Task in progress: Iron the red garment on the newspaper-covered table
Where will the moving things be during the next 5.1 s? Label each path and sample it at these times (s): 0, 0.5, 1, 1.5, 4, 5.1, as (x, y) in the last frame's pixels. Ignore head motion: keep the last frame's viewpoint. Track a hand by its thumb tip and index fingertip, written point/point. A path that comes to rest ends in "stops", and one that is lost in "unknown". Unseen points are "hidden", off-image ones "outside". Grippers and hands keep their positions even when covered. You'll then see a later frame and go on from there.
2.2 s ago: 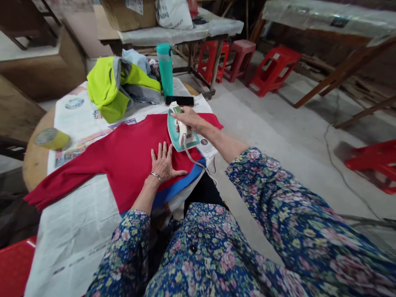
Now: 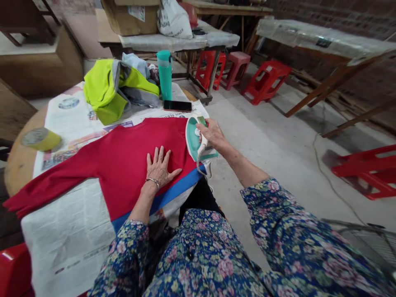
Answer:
white and teal electric iron: (199, 139) (186, 173) (160, 183) (162, 186) (81, 185) (130, 161)
left hand: (178, 167)/(169, 151) (149, 160)/(148, 157) (162, 180)/(163, 179) (158, 166)/(154, 177) (60, 164)/(63, 173) (130, 146)/(124, 156)
right hand: (193, 125)/(198, 125) (180, 168)/(183, 163) (152, 172)/(153, 178) (160, 154)/(153, 148) stops

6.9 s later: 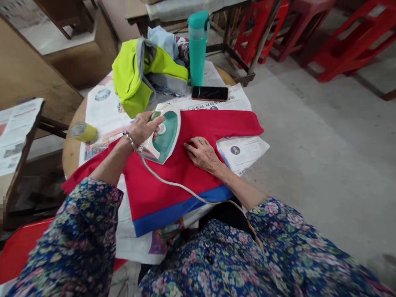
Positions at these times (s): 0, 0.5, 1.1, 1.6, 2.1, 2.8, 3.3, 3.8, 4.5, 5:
white and teal electric iron: (162, 134) (142, 146) (115, 162) (138, 183) (155, 174) (152, 224) (152, 202) (184, 215) (200, 214) (146, 241)

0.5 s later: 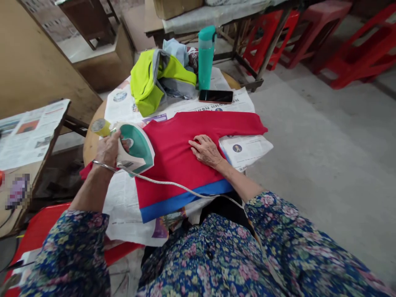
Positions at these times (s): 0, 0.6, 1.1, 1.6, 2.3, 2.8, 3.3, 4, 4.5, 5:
white and teal electric iron: (152, 140) (128, 153) (147, 170) (162, 164) (157, 207) (159, 186) (186, 200) (201, 201) (151, 220) (152, 178)
right hand: (191, 147)/(185, 144) (191, 147)/(185, 143) (192, 147)/(186, 143) (192, 146)/(185, 143) (193, 145)/(185, 141) (192, 142)/(188, 142) (192, 142)/(187, 141) (193, 142)/(188, 141) (193, 141)/(188, 140) (189, 160)/(189, 141)

